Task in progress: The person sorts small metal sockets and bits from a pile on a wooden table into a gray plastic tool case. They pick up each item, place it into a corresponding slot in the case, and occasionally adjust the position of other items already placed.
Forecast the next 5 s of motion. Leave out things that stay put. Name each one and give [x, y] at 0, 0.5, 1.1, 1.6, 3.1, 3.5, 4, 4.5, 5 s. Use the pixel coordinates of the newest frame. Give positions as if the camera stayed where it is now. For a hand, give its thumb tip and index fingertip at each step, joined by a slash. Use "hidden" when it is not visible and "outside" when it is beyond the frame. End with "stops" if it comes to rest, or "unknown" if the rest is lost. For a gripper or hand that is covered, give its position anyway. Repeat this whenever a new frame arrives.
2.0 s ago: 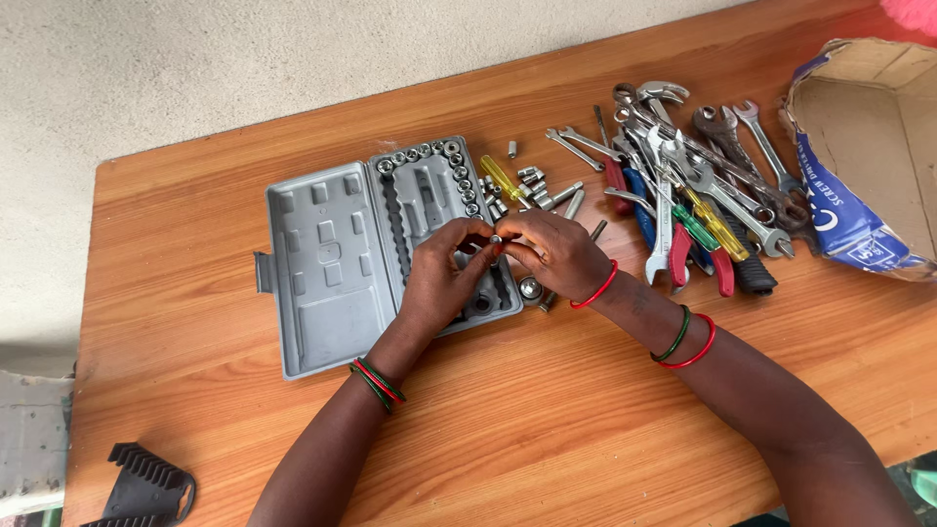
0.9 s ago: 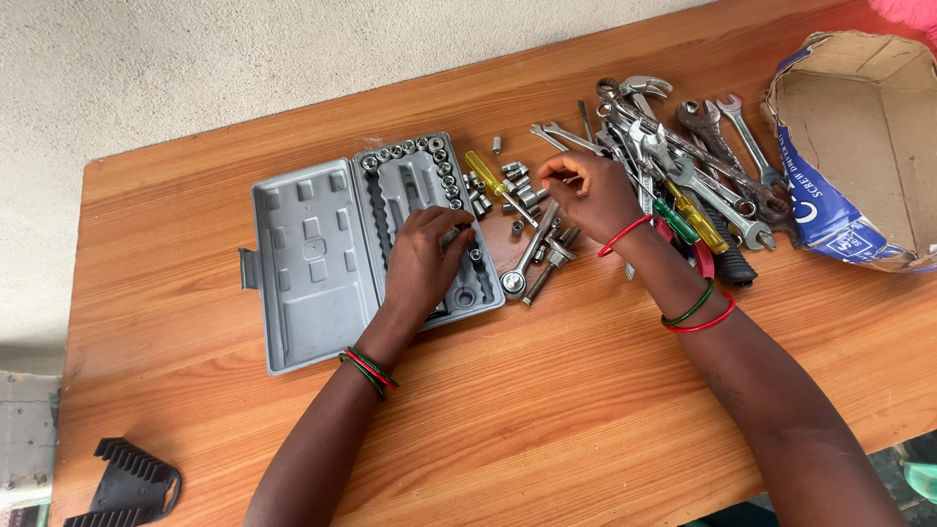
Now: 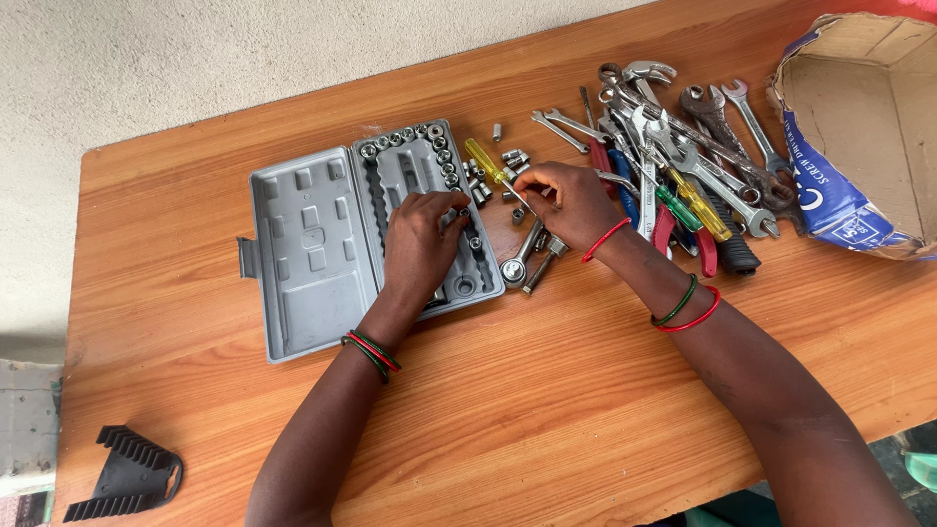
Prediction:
small chrome socket: hidden hidden [511, 203] [486, 217] [481, 215] [484, 218] [480, 221] [483, 210] [480, 218]
left hand: [464, 220]/[466, 202] [453, 215]/[457, 202] [452, 216]/[459, 207] [485, 234]/[478, 216] [465, 222]/[472, 207] [475, 232]/[476, 213] [483, 235]/[481, 212] [453, 212]/[454, 205] [441, 218]/[457, 203]
right hand: [522, 196]/[514, 186] [515, 210]/[512, 198] [510, 219]/[504, 201] [497, 225]/[486, 206] [496, 224]/[485, 200] [497, 224]/[488, 203] [495, 225]/[483, 203] [494, 220]/[493, 203] [489, 225]/[486, 208]

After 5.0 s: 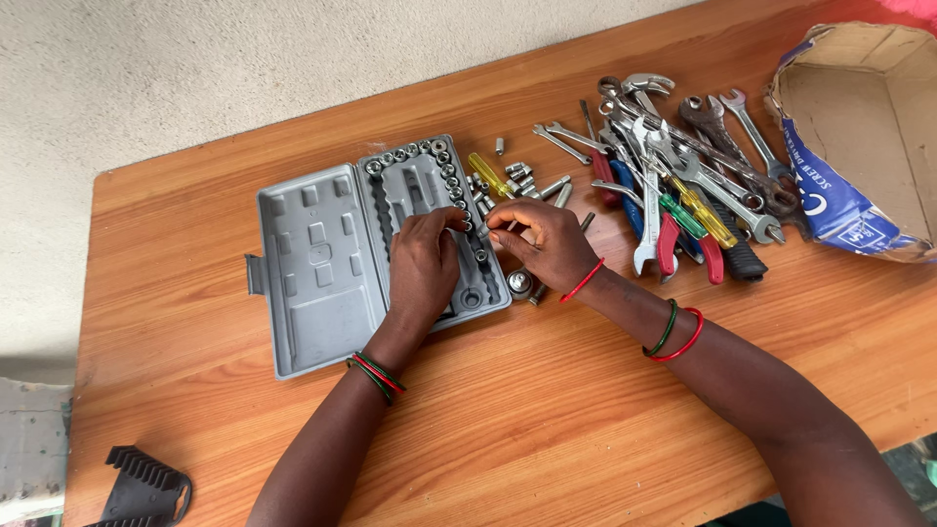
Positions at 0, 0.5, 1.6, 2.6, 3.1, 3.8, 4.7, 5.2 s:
small chrome socket: hidden hidden hidden hidden hidden hidden [486, 243] [478, 264]
right hand: [493, 239]/[490, 221] [488, 241]/[484, 227] [552, 177]/[544, 168] [525, 150]/[499, 137] [510, 152]/[499, 152] [489, 217]/[479, 204] [497, 253]/[492, 235] [485, 277]/[480, 262]

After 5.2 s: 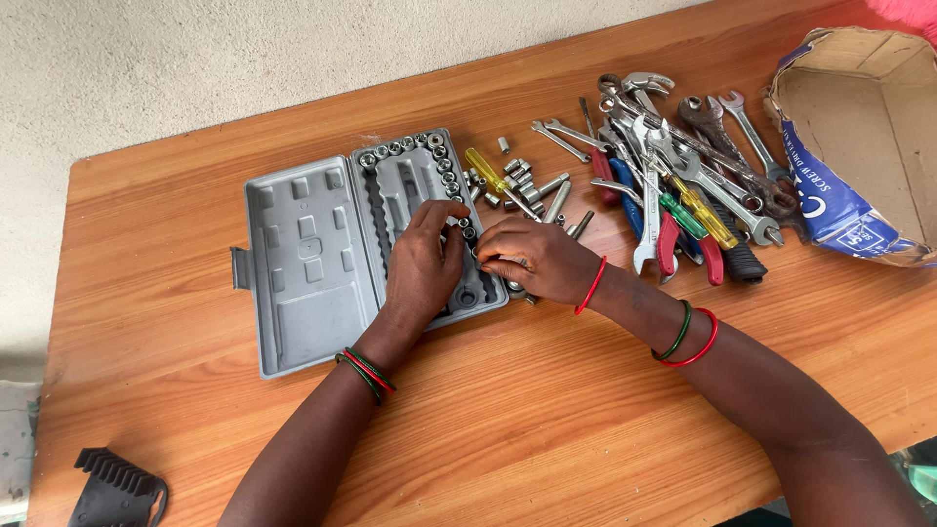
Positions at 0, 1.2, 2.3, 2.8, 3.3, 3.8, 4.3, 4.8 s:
small chrome socket: hidden hidden hidden hidden [539, 208] [527, 218] [516, 219] [515, 210]
left hand: [454, 228]/[462, 215] [453, 224]/[462, 214] [455, 223]/[464, 213] [456, 225]/[467, 213] [444, 215]/[461, 206] [434, 213]/[451, 205] [443, 217]/[455, 207] [467, 224]/[469, 212]
right hand: [485, 274]/[481, 259] [528, 222]/[499, 198] [525, 218]/[512, 195] [547, 195]/[542, 186] [534, 222]/[537, 206] [531, 229]/[530, 208] [528, 233]/[523, 212] [511, 220]/[517, 201]

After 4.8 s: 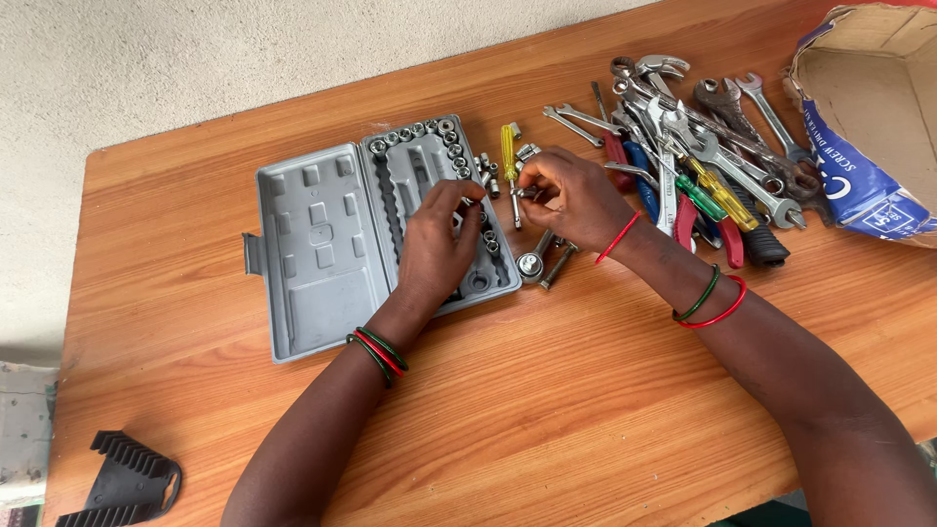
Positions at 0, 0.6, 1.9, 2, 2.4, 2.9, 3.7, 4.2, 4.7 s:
small chrome socket: [524, 192] [493, 211] hidden hidden [361, 149] [370, 154] stops
left hand: [475, 209]/[478, 197] [493, 222]/[485, 196] [382, 156]/[385, 140] [363, 149]/[370, 133] [363, 155]/[374, 139] [357, 160]/[373, 145] [470, 203]/[479, 191] [469, 207]/[480, 202] [468, 207]/[480, 204]
right hand: [520, 205]/[525, 185] [506, 216]/[496, 184] [493, 218]/[486, 202] [493, 219]/[486, 204] [495, 218]/[487, 198] [511, 187]/[504, 172] [543, 184]/[530, 165] [546, 170]/[532, 150] [554, 162]/[546, 157]

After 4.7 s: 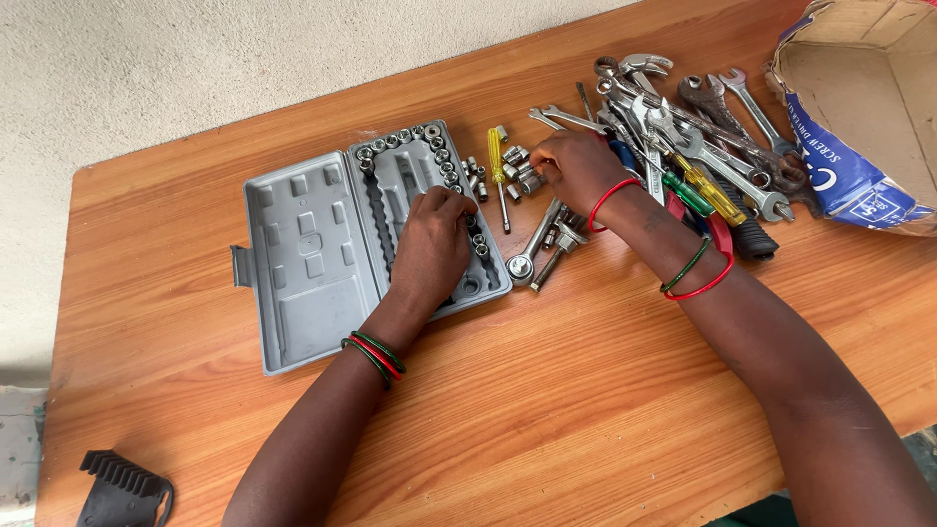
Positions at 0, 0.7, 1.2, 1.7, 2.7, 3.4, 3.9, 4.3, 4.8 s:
small chrome socket: [501, 133] [501, 133] [507, 127] hidden hidden [366, 181] stops
small chrome socket: hidden hidden hidden hidden hidden hidden hidden [530, 191] [495, 193]
left hand: [459, 216]/[471, 212] [456, 217]/[471, 210] [452, 218]/[468, 206] [434, 202]/[450, 186] [357, 178]/[354, 163] [372, 179]/[369, 169] [464, 184]/[468, 177] [473, 196]/[482, 188] [493, 202]/[488, 186]
right hand: [545, 168]/[537, 163] [532, 155]/[517, 148] [511, 142]/[512, 135] [495, 155]/[500, 143] [494, 203]/[482, 194] [519, 173]/[509, 160] [526, 200]/[511, 183] [524, 211]/[513, 190] [496, 208]/[501, 182]

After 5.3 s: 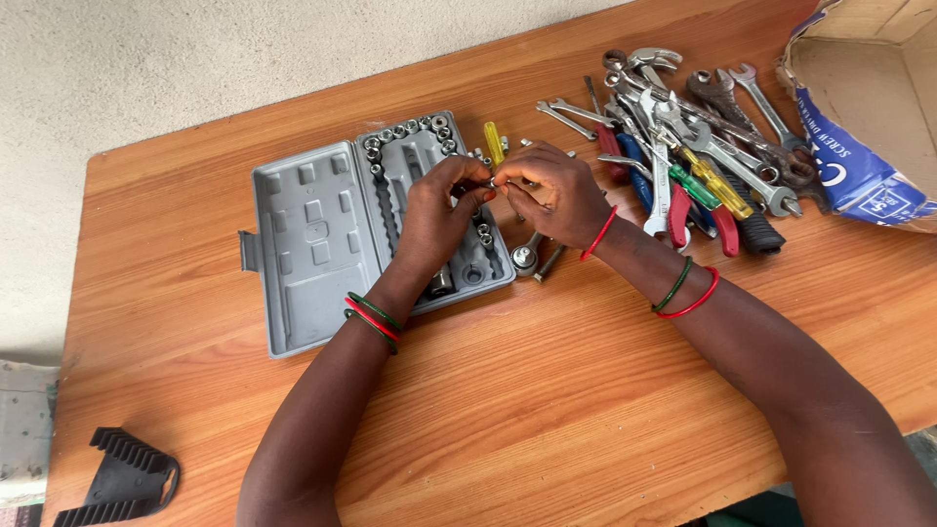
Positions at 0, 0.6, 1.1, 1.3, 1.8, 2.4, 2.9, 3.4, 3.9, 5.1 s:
small chrome socket: [493, 183] [490, 189] [493, 186] [495, 190] [382, 161] [376, 180] stops
left hand: [491, 194]/[488, 180] [492, 197]/[489, 180] [500, 199]/[497, 180] [503, 204]/[500, 183] [385, 164]/[388, 150] [368, 180]/[375, 171] [380, 175]/[382, 173] [472, 192]/[479, 184] [466, 200]/[483, 187] [457, 201]/[481, 185]
right hand: [507, 191]/[500, 177] [503, 200]/[498, 181] [512, 192]/[505, 182] [509, 194]/[506, 186] [502, 193]/[500, 182] [505, 193]/[500, 183] [511, 185]/[505, 175] [523, 198]/[498, 179] [518, 204]/[493, 184] [530, 174]/[506, 161]

